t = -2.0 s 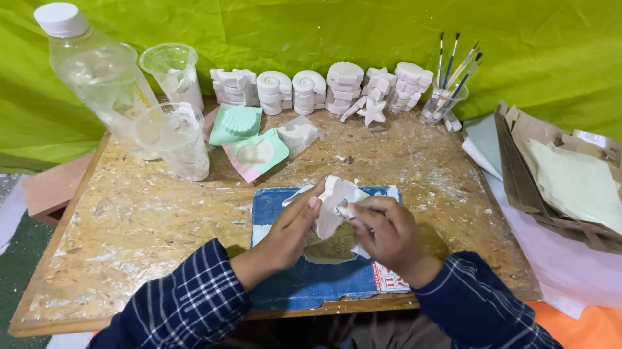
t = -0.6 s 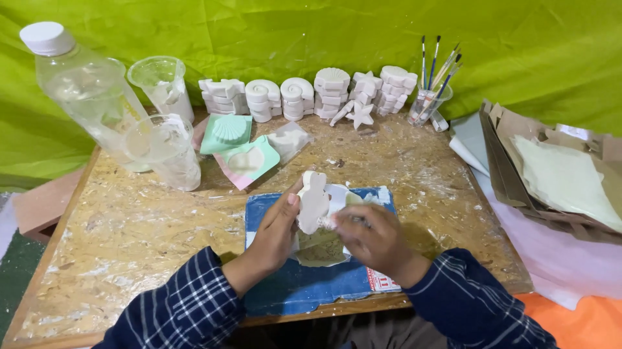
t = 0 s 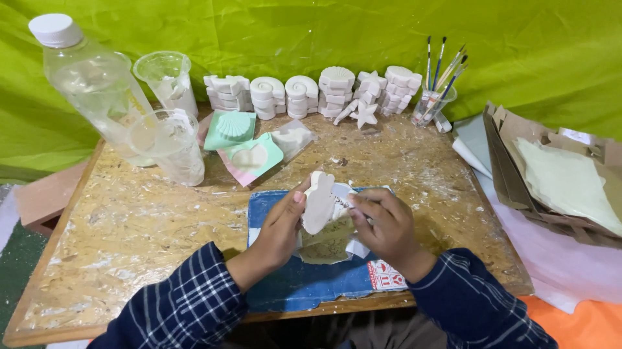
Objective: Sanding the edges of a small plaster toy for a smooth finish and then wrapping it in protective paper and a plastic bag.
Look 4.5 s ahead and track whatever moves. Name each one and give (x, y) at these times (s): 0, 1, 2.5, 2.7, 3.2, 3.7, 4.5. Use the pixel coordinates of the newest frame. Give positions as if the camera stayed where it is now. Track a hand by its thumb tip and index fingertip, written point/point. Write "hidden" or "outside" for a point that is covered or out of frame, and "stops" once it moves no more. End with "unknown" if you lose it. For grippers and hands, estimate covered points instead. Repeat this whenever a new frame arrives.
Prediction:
small white plaster figure: (318, 203) (328, 209) (316, 182) (320, 186) (315, 181) (313, 180) (307, 182)
small plaster-coated metal scraping tool: (351, 207) (342, 222) (359, 185) (354, 184) (346, 198) (344, 199) (340, 200)
left hand: (296, 195)/(313, 173) (309, 199)/(326, 181) (301, 190)/(299, 154) (310, 197)/(305, 155) (309, 190)/(302, 151) (307, 190)/(299, 151) (310, 202)/(283, 170)
right hand: (353, 210)/(351, 199) (344, 225)/(338, 217) (356, 187)/(349, 172) (355, 185)/(346, 170) (347, 201)/(340, 187) stops

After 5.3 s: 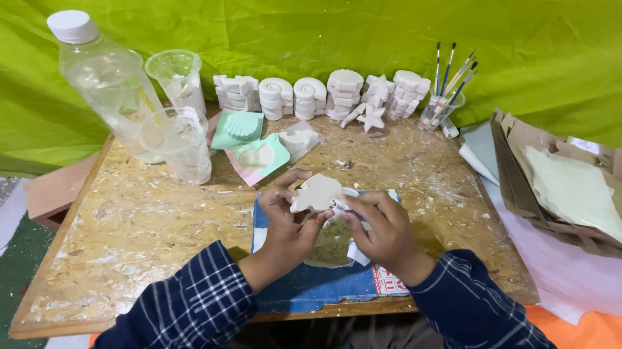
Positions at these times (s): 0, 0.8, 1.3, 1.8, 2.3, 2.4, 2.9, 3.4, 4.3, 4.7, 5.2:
small white plaster figure: (317, 193) (322, 201) (327, 206) (329, 208) (330, 207) (329, 208) (323, 203) (323, 201) (321, 190) (332, 197) (332, 197)
small plaster-coated metal scraping tool: (345, 208) (348, 207) (354, 198) (350, 212) (345, 228) (355, 209) (348, 220) (346, 220) (350, 208) (360, 196) (355, 203)
left hand: (331, 212)/(295, 199) (332, 213)/(305, 208) (334, 219)/(309, 209) (335, 222)/(312, 213) (334, 225)/(310, 214) (335, 224)/(310, 213) (331, 218)/(300, 210) (331, 215)/(302, 204) (319, 212)/(301, 167) (327, 213)/(316, 164) (323, 209)/(320, 160)
right hand: (346, 211)/(342, 196) (350, 210)/(346, 196) (356, 199)/(352, 186) (352, 215)/(347, 202) (349, 229)/(341, 216) (357, 210)/(351, 196) (350, 222)/(344, 208) (348, 223)/(343, 208) (352, 211)/(346, 197) (360, 197)/(357, 183) (357, 206)/(352, 193)

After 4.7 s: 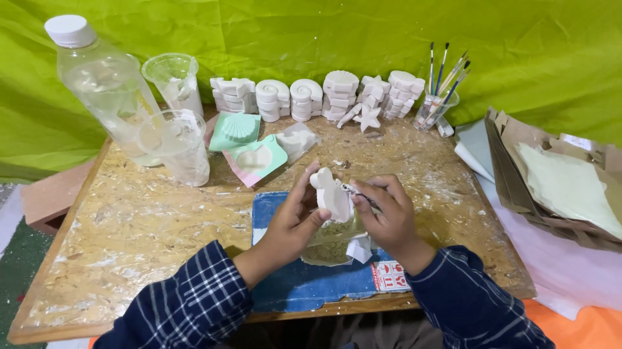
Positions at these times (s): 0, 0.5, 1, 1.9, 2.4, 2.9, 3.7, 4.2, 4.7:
small white plaster figure: (330, 195) (330, 195) (328, 198) (336, 212) (339, 217) (341, 216) (338, 212) (337, 204) (334, 195)
small plaster-coated metal scraping tool: (358, 194) (352, 201) (351, 207) (349, 217) (355, 204) (359, 197) (353, 213) (349, 220) (347, 223)
left hand: (326, 211)/(314, 162) (321, 207)/(318, 159) (317, 203)/(320, 159) (327, 216)/(337, 172) (331, 220)/(340, 176) (333, 221)/(342, 177) (333, 223)/(339, 180) (334, 219)/(340, 175) (329, 211)/(330, 168)
right hand: (358, 195)/(354, 181) (355, 203)/(350, 191) (354, 209)/(348, 196) (349, 217)/(344, 203) (355, 207)/(352, 194) (361, 200)/(357, 186) (354, 213)/(350, 201) (349, 221)/(342, 208) (349, 224)/(341, 211)

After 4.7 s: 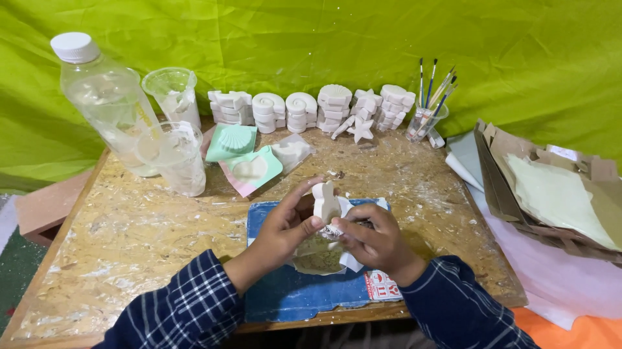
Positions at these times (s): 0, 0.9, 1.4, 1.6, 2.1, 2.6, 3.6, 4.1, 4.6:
small white plaster figure: (326, 205) (325, 206) (321, 204) (324, 206) (319, 202) (311, 198) (319, 206) stops
small plaster-coated metal scraping tool: (339, 232) (336, 237) (335, 233) (337, 234) (334, 232) (336, 229) (347, 215) (340, 229) (342, 223)
left hand: (321, 220)/(322, 178) (319, 218)/(322, 176) (317, 215)/(317, 173) (321, 217)/(321, 174) (314, 213)/(311, 170) (303, 208)/(299, 167) (308, 215)/(310, 173) (311, 215)/(314, 171) (309, 212)/(316, 171)
right hand: (342, 232)/(333, 220) (341, 238)/(331, 229) (340, 234)/(331, 223) (339, 235)/(331, 224) (339, 232)/(331, 223) (341, 230)/(332, 219) (350, 216)/(345, 204) (341, 228)/(334, 217) (342, 223)/(338, 212)

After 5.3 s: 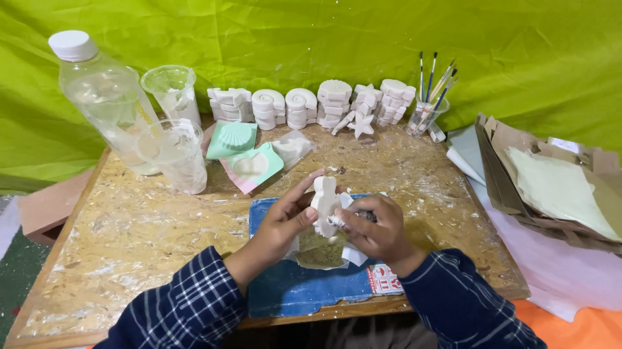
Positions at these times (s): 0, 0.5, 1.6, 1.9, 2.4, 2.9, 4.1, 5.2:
small white plaster figure: (326, 206) (327, 208) (317, 193) (319, 196) (314, 188) (313, 189) (310, 190) (320, 194)
small plaster-coated metal scraping tool: (342, 222) (348, 204) (346, 205) (346, 204) (340, 210) (340, 211) (343, 205) (337, 216)
left hand: (313, 208)/(320, 168) (312, 207)/(319, 169) (306, 203)/(304, 165) (308, 205)/(305, 167) (306, 199)/(299, 162) (308, 202)/(296, 167) (309, 209)/(290, 181) (309, 200)/(307, 163)
right hand: (341, 224)/(335, 212) (349, 205)/(345, 192) (346, 205)/(339, 193) (348, 205)/(341, 193) (344, 209)/(335, 200) (343, 212)/(336, 200) (346, 206)/(337, 193) (341, 216)/(334, 204)

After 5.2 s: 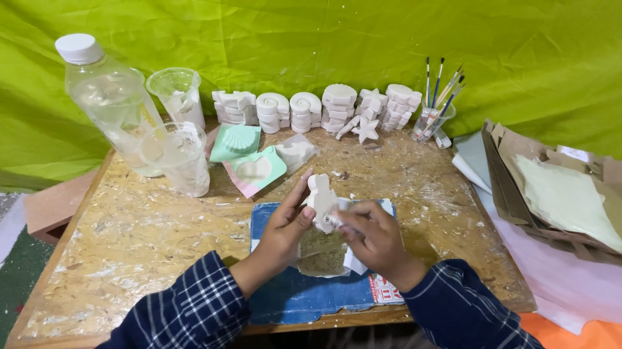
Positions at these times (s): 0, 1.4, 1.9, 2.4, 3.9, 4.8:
small white plaster figure: (322, 202) (332, 218) (336, 222) stops
small plaster-coated metal scraping tool: (339, 224) (350, 215) (346, 224) (346, 234) (355, 219) (356, 214)
left hand: (311, 208)/(310, 170) (323, 221)/(327, 184) (329, 229)/(334, 189) stops
right hand: (343, 224)/(336, 212) (353, 220)/(347, 205) (351, 224)/(344, 209) (347, 239)/(347, 221) (356, 220)/(354, 207) (361, 218)/(355, 203)

